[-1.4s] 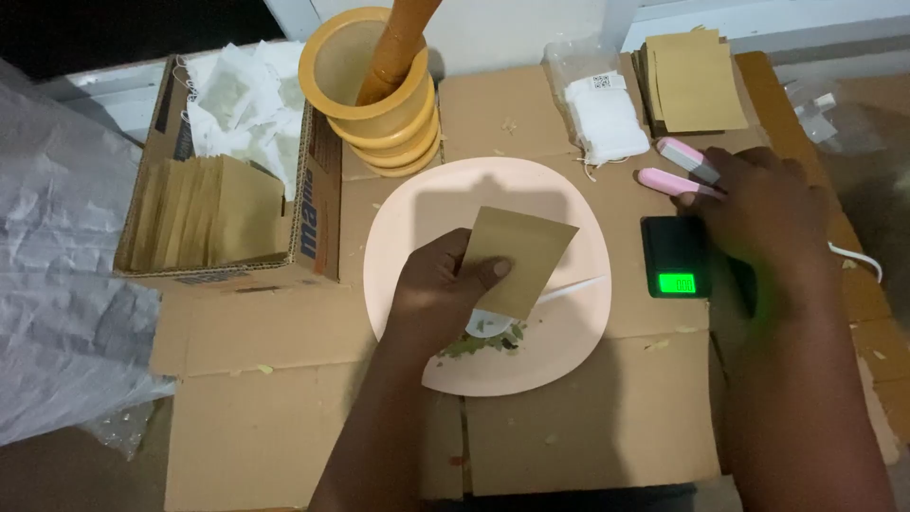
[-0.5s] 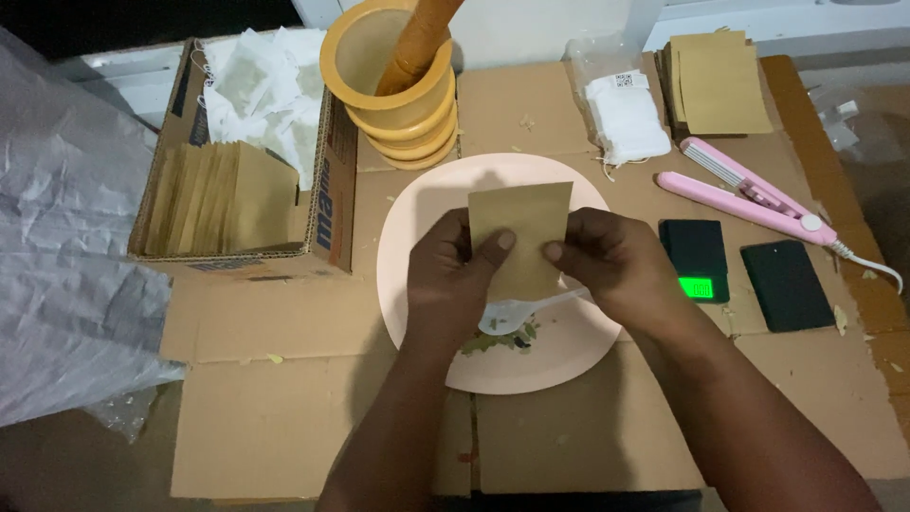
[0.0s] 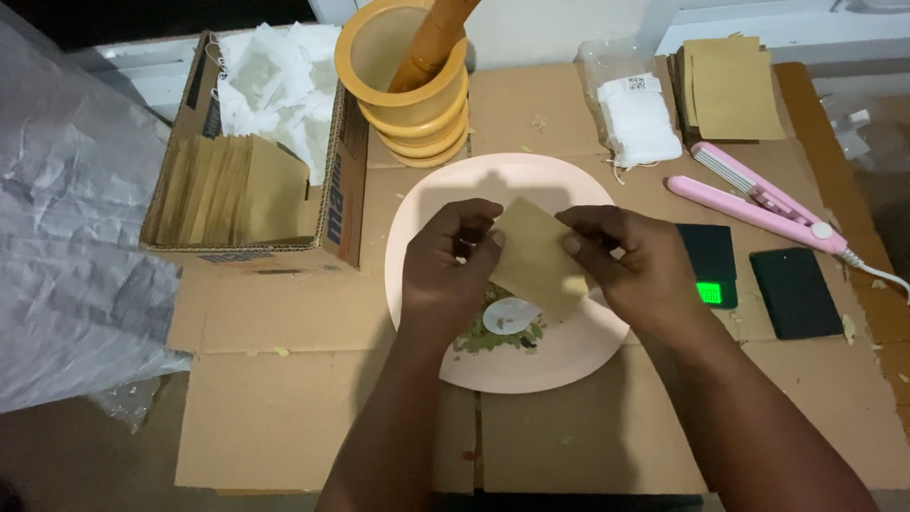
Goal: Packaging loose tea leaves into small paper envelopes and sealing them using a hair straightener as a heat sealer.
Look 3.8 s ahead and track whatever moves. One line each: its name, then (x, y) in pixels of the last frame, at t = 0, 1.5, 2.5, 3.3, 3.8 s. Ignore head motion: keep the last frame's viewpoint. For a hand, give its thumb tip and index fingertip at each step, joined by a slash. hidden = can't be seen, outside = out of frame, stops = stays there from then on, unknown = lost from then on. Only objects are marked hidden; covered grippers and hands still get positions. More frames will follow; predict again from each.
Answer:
brown paper envelope: (537, 256) (200, 164) (260, 189) (254, 182) (269, 181)
left hand: (493, 232)/(497, 211) (169, 207)/(150, 198) (232, 230)/(231, 224) (226, 237)/(232, 235) (255, 224)/(270, 200)
right hand: (569, 240)/(563, 218) (576, 227)/(585, 179) (573, 228)/(577, 185) stops

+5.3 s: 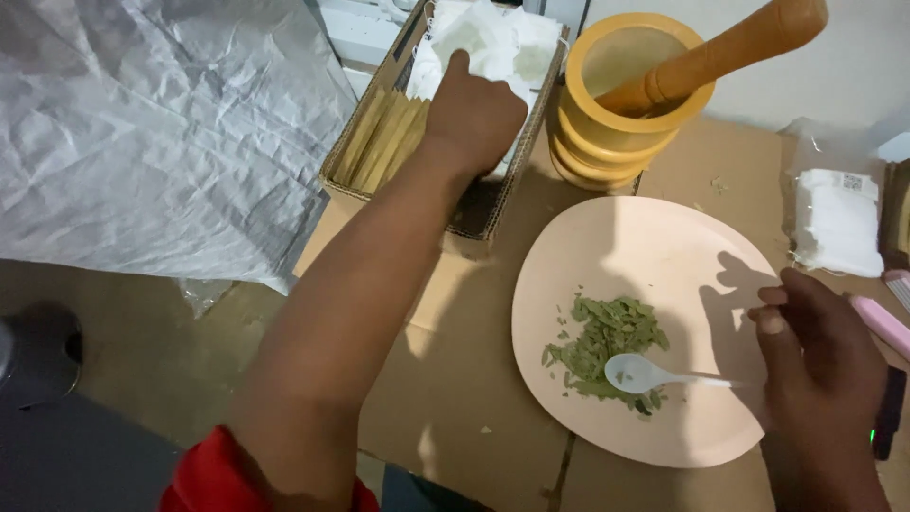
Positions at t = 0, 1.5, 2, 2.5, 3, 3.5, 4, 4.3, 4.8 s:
white filled tea bag: hidden (505, 110) (648, 250) (705, 319) (698, 334) (690, 338) (682, 336) (674, 335) (673, 335)
left hand: (473, 119)/(484, 146) (457, 132)/(462, 132) (577, 301)/(578, 339) (709, 356)/(696, 370) (678, 335)/(686, 286) (687, 335)/(692, 298) (688, 329)/(683, 314) (684, 333)/(675, 303) (658, 311)/(681, 295)
right hand: (769, 315)/(787, 277) (763, 314)/(782, 275) (752, 333)/(758, 289) (744, 335)/(745, 322) (741, 327)/(736, 314) (729, 339)/(729, 322) (709, 342)/(716, 320) (701, 346)/(712, 321) (703, 347)/(711, 322)

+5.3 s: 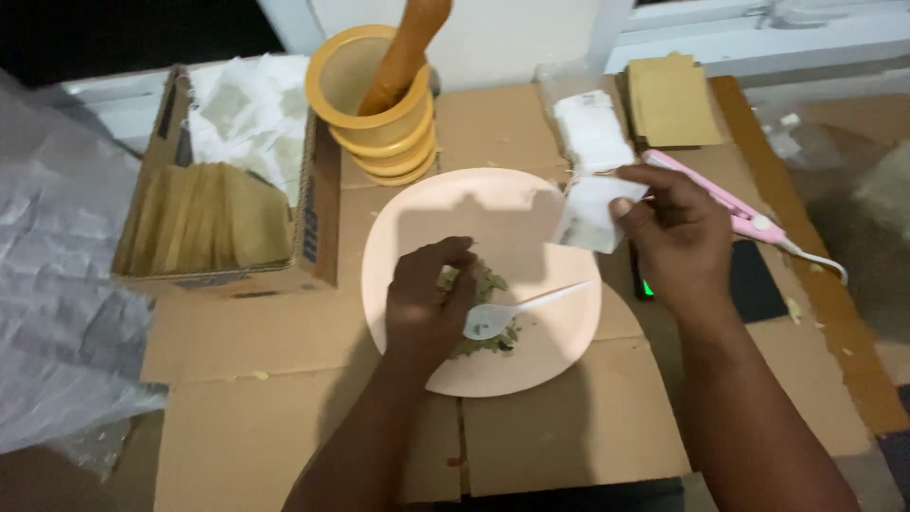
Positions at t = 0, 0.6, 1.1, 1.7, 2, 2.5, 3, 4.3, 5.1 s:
pink hair straightener: (722, 203) (722, 203) (722, 203) (722, 203) (722, 203) (708, 199) (714, 193) (715, 190) (684, 168)
white filled tea bag: (597, 212) (664, 230) (660, 233) (659, 234) (659, 234) (659, 234) (659, 234) (659, 234) (644, 239)
left hand: (471, 267)/(466, 239) (453, 264)/(453, 245) (456, 266)/(458, 249) (460, 268)/(457, 253) (456, 269)/(454, 252) (454, 266)/(453, 252) (453, 269)/(451, 256) (454, 268)/(453, 255) (447, 271)/(448, 255)
right hand: (612, 201)/(621, 168) (691, 218)/(702, 186) (694, 217)/(702, 178) (746, 199)/(747, 168) (763, 202)/(763, 179) (729, 209)/(727, 209) (722, 213)/(734, 204) (738, 197)/(738, 188) (668, 199)/(649, 190)

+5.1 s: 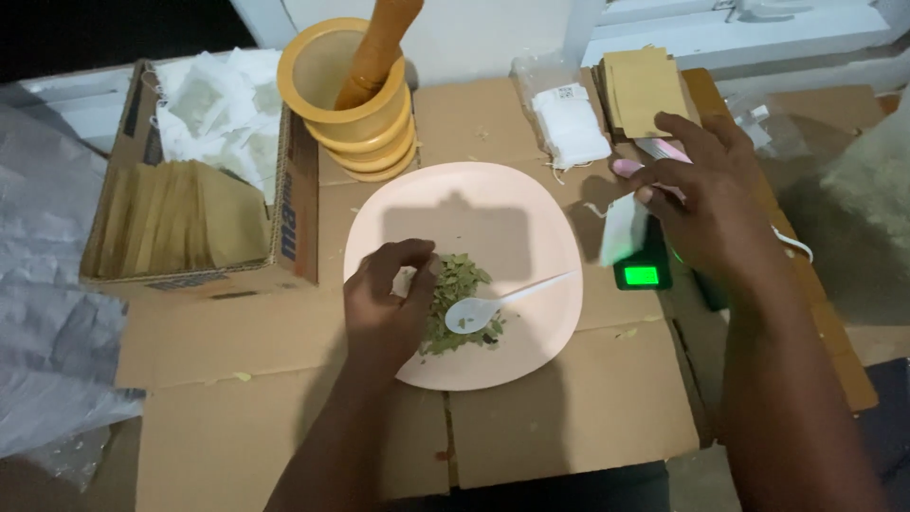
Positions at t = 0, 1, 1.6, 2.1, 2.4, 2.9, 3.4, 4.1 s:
pink hair straightener: (660, 156) (665, 170) (664, 166) (511, 251) stops
white filled tea bag: (624, 228) (451, 264) (436, 252) (453, 262) (460, 280) stops
left hand: (431, 264)/(432, 249) (424, 261)/(426, 254) (412, 255)/(411, 238) (425, 263)/(427, 247) (436, 266)/(436, 252) (440, 258)/(441, 248) stops
right hand: (646, 187)/(627, 179) (648, 181)/(673, 173) (674, 204)/(672, 145) (521, 278)/(510, 219) (514, 282)/(504, 232) (516, 279)/(505, 235) stops

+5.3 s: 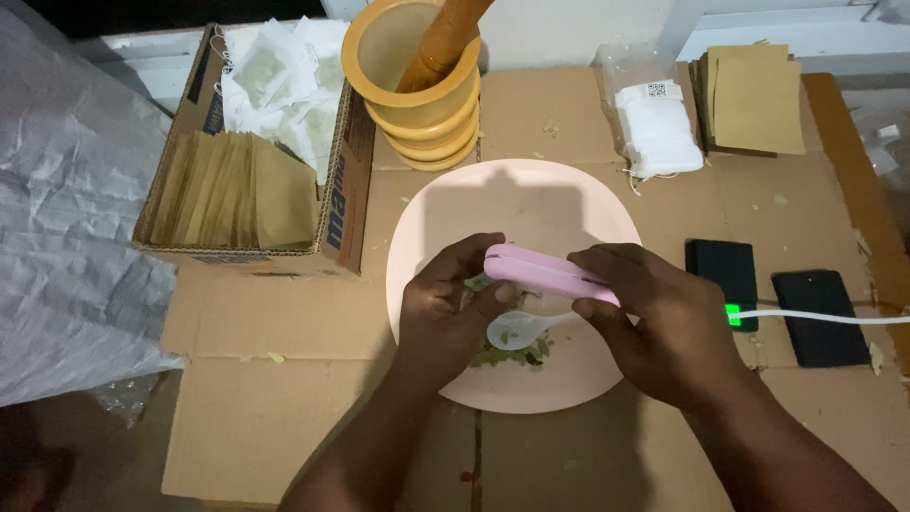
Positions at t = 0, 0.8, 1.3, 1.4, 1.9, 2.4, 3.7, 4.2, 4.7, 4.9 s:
left hand: (510, 290)/(497, 241) (507, 290)/(503, 265) (509, 293)/(503, 264) (512, 292)/(506, 264) (511, 292)/(501, 258) (527, 302)/(512, 254) (516, 291)/(521, 272) stops

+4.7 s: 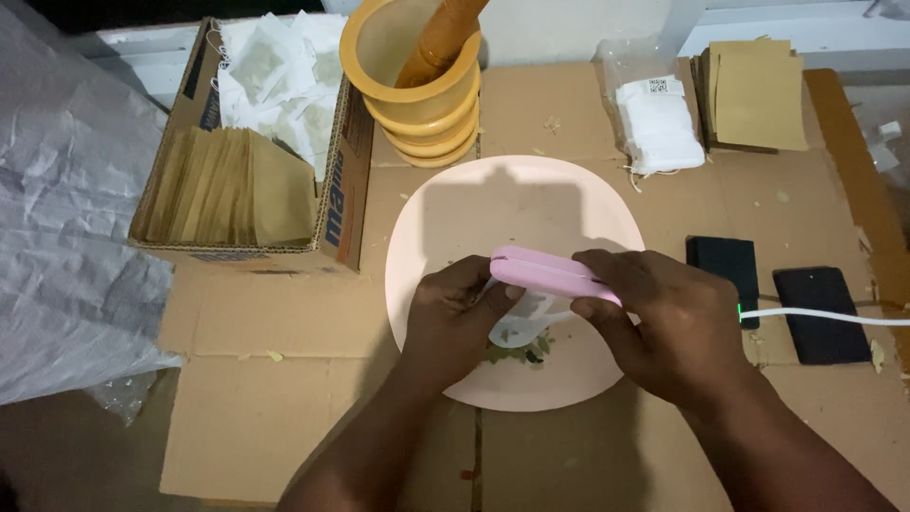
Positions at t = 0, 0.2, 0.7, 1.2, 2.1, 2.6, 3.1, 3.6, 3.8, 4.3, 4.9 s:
pink hair straightener: (574, 277) (575, 277) (575, 278) (575, 279) (575, 277) (584, 274) (659, 227) (787, 175) (798, 194) (787, 199) (780, 194)
white filled tea bag: (533, 303) (534, 303) (532, 304) (532, 304) (532, 303) (534, 302) (524, 279) (517, 276) stops
left hand: (515, 284)/(520, 277) (513, 287)/(519, 274) (515, 286)/(516, 280) (514, 285)/(519, 272) (513, 285)/(518, 276) (515, 284)/(520, 276) (509, 280)/(512, 276) (503, 279)/(504, 278) (499, 277)/(500, 275) stops
right hand: (583, 294)/(585, 255) (584, 297)/(585, 254) (584, 295)/(583, 256) (582, 294)/(583, 259) (586, 292)/(583, 258) (590, 297)/(592, 243) (662, 256)/(659, 199) (781, 206)/(803, 165) (801, 226)/(810, 190) (783, 245)/(796, 220) (771, 180)/(757, 180)

